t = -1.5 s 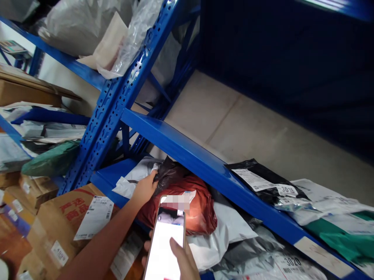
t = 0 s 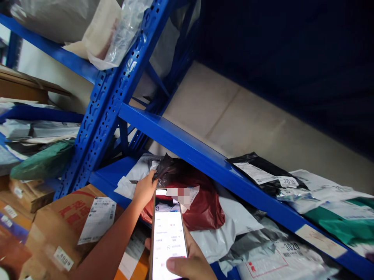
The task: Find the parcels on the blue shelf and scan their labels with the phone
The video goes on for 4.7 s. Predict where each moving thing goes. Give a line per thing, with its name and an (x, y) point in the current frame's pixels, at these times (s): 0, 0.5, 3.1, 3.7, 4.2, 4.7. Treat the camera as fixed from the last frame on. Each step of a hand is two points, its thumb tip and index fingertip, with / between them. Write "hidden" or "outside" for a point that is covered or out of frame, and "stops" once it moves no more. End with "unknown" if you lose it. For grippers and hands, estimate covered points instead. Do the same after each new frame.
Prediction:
smartphone: (169, 237) (170, 229) (169, 227) (176, 230) (180, 232) (169, 240)
right hand: (169, 263)/(164, 217) (179, 215)/(177, 211) (182, 215)/(174, 212) unknown

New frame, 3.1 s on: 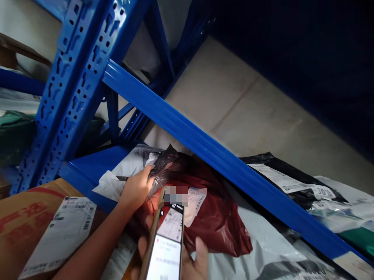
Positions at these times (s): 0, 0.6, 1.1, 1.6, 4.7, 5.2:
smartphone: (167, 245) (174, 245) (178, 245) (166, 267) hidden outside

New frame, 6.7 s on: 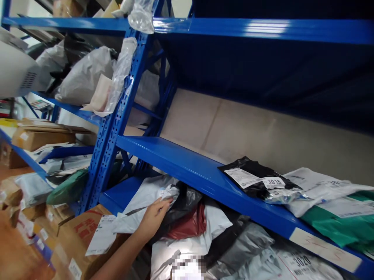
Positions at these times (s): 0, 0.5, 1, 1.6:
black mailer bag: (182, 205) (177, 211) (185, 208) (185, 208)
light gray mailer bag: (147, 199) (140, 200) stops
left hand: (169, 207)/(174, 201) (161, 207)/(158, 189) unknown

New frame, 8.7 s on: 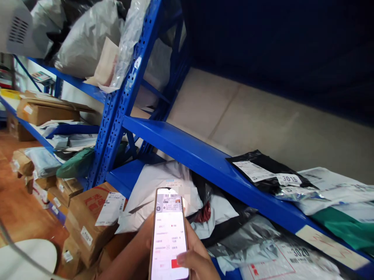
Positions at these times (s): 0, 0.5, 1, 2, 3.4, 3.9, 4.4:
smartphone: (169, 233) (179, 250) (203, 217) (232, 179) hidden (231, 182) hidden
dark red mailer bag: (203, 213) (203, 213) (195, 209) (182, 203) (185, 212) stops
black mailer bag: (200, 191) (200, 191) (200, 191) (183, 186) (185, 190) (176, 201) (176, 201)
light gray mailer bag: hidden (156, 187) (165, 182) (156, 181) (166, 182) (156, 195) (157, 179)
large white mailer bag: (215, 214) (215, 214) (215, 214) (178, 226) (187, 226) stops
right hand: (177, 255)/(172, 212) outside/(178, 225) unknown

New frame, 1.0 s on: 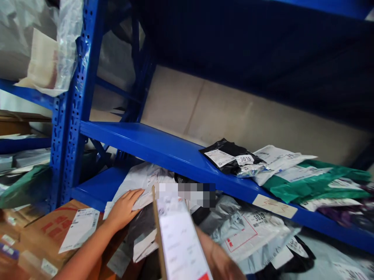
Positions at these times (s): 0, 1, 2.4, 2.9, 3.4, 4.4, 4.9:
smartphone: (177, 210) (203, 169) hidden (201, 172) hidden hidden hidden
dark red mailer bag: (171, 204) (160, 201) (162, 210) stops
black mailer bag: (143, 226) (159, 185) (164, 188) (155, 201) stops
light gray mailer bag: (143, 185) (134, 186) (145, 184) (135, 200) (131, 183) stops
large white mailer bag: (146, 245) (155, 225) (166, 223) stops
left hand: (140, 204)/(143, 191) (134, 193)/(139, 187) (145, 204)/(149, 187) (142, 211)/(145, 198) unknown

